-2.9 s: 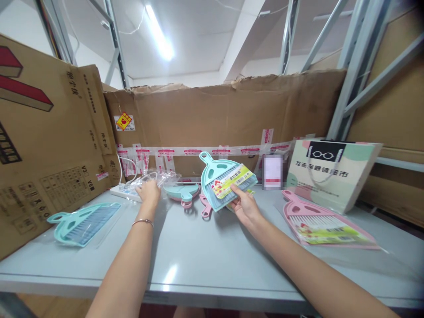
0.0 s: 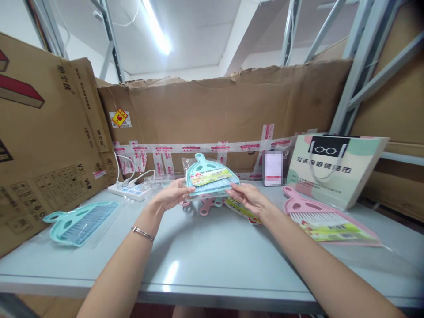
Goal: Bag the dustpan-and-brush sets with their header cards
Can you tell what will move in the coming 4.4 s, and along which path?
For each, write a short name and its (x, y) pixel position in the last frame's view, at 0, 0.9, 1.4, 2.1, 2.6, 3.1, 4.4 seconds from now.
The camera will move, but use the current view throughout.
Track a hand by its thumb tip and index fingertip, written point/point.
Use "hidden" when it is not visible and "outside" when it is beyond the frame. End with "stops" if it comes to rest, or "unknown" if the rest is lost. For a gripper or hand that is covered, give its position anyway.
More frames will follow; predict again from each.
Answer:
teal dustpan-and-brush set with header card: (211, 177) (209, 168) (218, 166) (216, 168) (324, 185) (325, 210) (314, 190)
clear plastic bag: (207, 174) (206, 165) (216, 165) (214, 167) (322, 185) (323, 211) (313, 192)
teal dustpan: (173, 187) (173, 187) (173, 187) (173, 187) (173, 187) (173, 187) (194, 185)
left hand: (198, 190)/(197, 183) (192, 176)/(194, 177) (207, 186)/(188, 165) (195, 179)/(193, 180) (167, 167)/(174, 166) (169, 187)/(175, 183) (171, 170)/(171, 165)
right hand: (229, 186)/(231, 183) (226, 204)/(226, 168) (228, 183)/(241, 166) (231, 182)/(241, 163) (338, 186)/(342, 177) (341, 211)/(346, 205) (224, 198)/(216, 199)

